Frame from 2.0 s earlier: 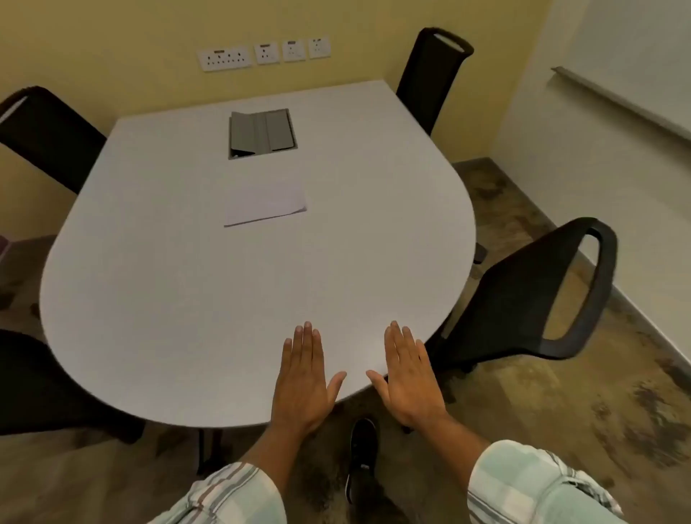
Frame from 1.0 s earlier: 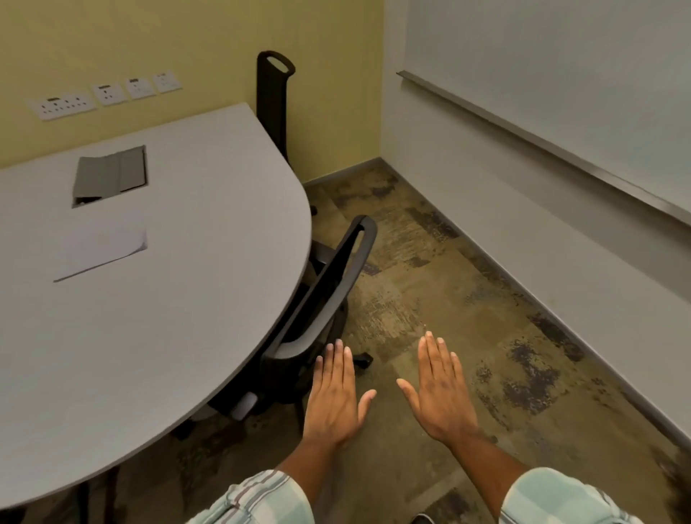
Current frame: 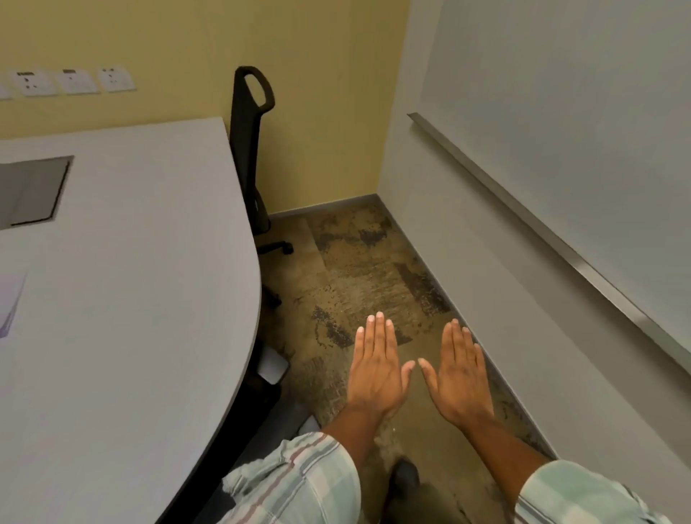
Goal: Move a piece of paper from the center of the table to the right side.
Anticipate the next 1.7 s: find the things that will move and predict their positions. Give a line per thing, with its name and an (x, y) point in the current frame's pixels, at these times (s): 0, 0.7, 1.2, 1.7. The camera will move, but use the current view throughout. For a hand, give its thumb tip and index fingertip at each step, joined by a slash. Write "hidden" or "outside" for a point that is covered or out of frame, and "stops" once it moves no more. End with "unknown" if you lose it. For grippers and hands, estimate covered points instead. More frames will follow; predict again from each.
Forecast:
left hand: (411, 359)/(385, 321) (347, 243)/(316, 230) (259, 220)/(226, 214) (181, 224)/(143, 228)
right hand: (422, 358)/(449, 327) (363, 234)/(366, 210) (273, 203)/(270, 182) (200, 204)/(190, 183)

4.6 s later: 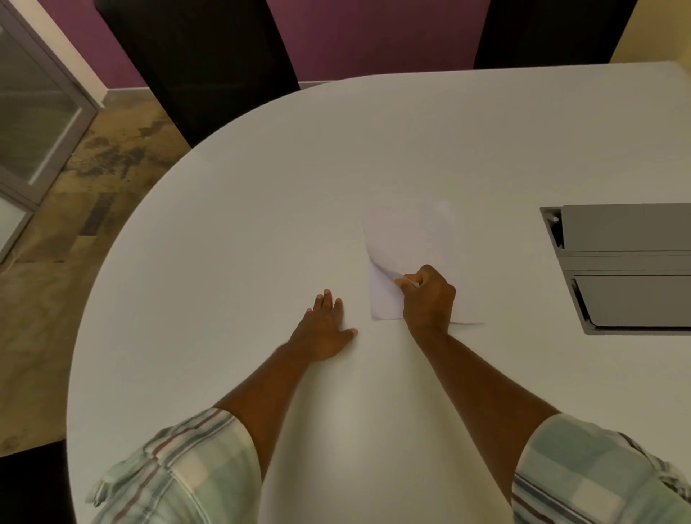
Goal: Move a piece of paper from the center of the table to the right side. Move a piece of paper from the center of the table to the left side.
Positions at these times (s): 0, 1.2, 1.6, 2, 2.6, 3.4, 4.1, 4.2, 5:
white paper sheet: (419, 254) (584, 387) outside outside outside outside stops
left hand: (354, 326)/(334, 295) (557, 401)/(554, 382) outside/(610, 400) outside outside outside (478, 410)/(467, 360) (438, 388)/(426, 341) (348, 347)/(331, 305)
right hand: (405, 281)/(412, 289) (637, 471)/(639, 460) outside outside outside outside (529, 430)/(571, 389) (487, 404)/(524, 362) (373, 323)/(386, 295)

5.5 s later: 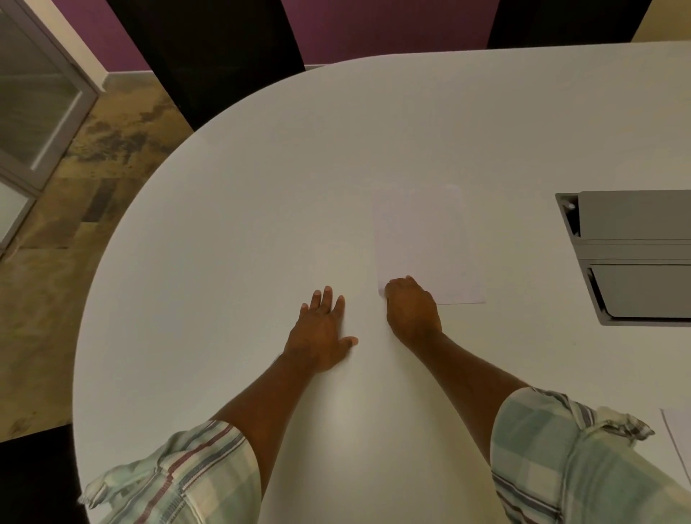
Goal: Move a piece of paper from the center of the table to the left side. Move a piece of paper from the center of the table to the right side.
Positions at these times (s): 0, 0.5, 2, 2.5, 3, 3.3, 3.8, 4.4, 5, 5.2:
white paper sheet: (428, 244) (418, 241) (358, 454) (294, 441) (266, 395) (270, 405) (270, 393) stops
left hand: (355, 335)/(337, 293) (351, 338)/(337, 293) (298, 502)/(314, 473) (170, 459)/(171, 415) (214, 505)/(196, 461) (221, 508)/(205, 465) (227, 503)/(210, 461) outside/(186, 491) outside outside
right hand: (398, 299)/(388, 295) (395, 284)/(408, 290) (436, 401)/(463, 339) (375, 438)/(370, 438) (327, 414)/(325, 415) (339, 394)/(341, 397) (302, 461)/(316, 414) (314, 495)/(327, 431) outside outside

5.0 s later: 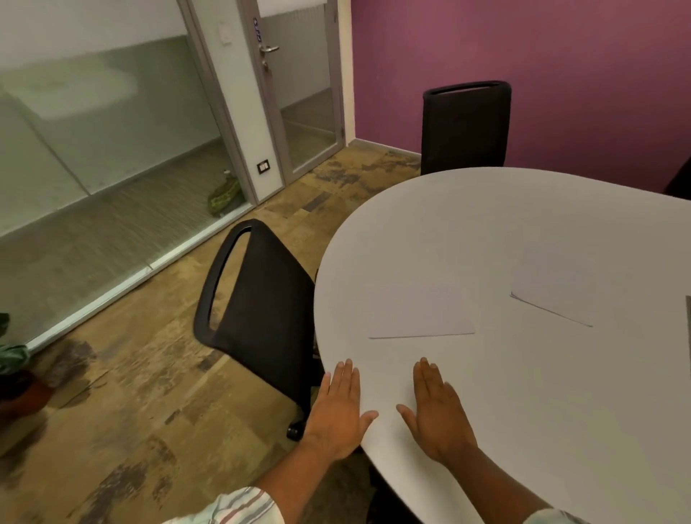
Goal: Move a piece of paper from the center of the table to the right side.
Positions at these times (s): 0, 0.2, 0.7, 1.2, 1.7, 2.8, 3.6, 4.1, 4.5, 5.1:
left hand: (373, 410)/(351, 367) (346, 423)/(320, 379) (210, 446)/(180, 411) (103, 408)/(79, 381) (93, 301)/(73, 285) (189, 166)/(184, 154) (297, 121)/(297, 111) (358, 102)/(360, 95) (399, 89)/(403, 83) (475, 78)/(481, 72)
right hand: (398, 403)/(422, 365) (372, 417)/(394, 374) (223, 462)/(236, 409) (123, 400)/(146, 356) (114, 293)/(136, 265) (202, 161)/(221, 151) (304, 118)/(322, 115) (365, 102)/(382, 100) (405, 89)/(422, 86) (480, 78)/(497, 80)

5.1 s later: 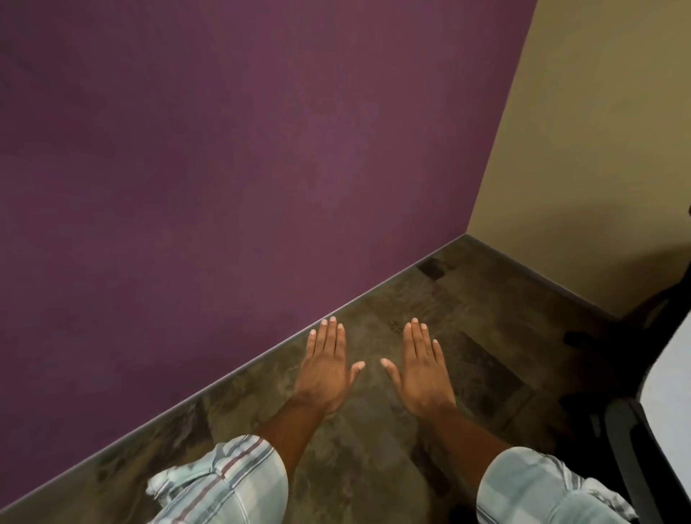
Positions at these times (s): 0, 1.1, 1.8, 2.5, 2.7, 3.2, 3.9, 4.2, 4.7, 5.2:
left hand: (361, 359)/(336, 323) (535, 238)/(536, 216) outside outside outside outside outside outside outside outside
right hand: (385, 357)/(408, 327) (547, 241)/(583, 241) outside outside outside outside outside outside outside outside

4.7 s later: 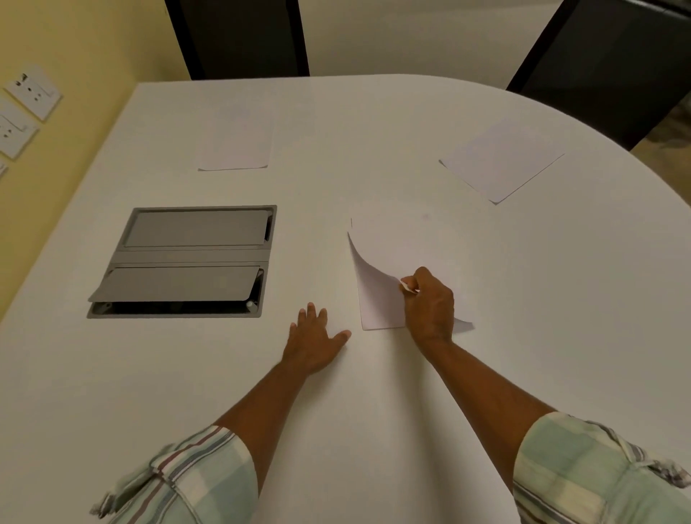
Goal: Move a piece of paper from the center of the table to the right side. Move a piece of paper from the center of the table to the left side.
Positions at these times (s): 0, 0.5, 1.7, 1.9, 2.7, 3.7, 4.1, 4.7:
white paper sheet: (408, 259) (448, 344) (615, 448) (617, 449) (599, 437) (573, 400) stops
white paper sheet: (380, 305) (380, 305) (380, 305) (380, 305) (380, 305) (380, 305) (380, 305) (393, 278)
left hand: (347, 322)/(322, 301) (408, 328)/(411, 316) (543, 429)/(499, 383) (564, 483)/(538, 422) (547, 489)/(532, 427) (347, 357)/(329, 315) (341, 390)/(324, 313) (345, 373)/(323, 313)
right hand: (412, 290)/(413, 296) (475, 388)/(470, 387) (675, 522)/(677, 516) (669, 519)/(673, 513) (617, 506)/(638, 472) (391, 364)/(413, 321) (361, 338)/(385, 291) (386, 312)/(391, 326)

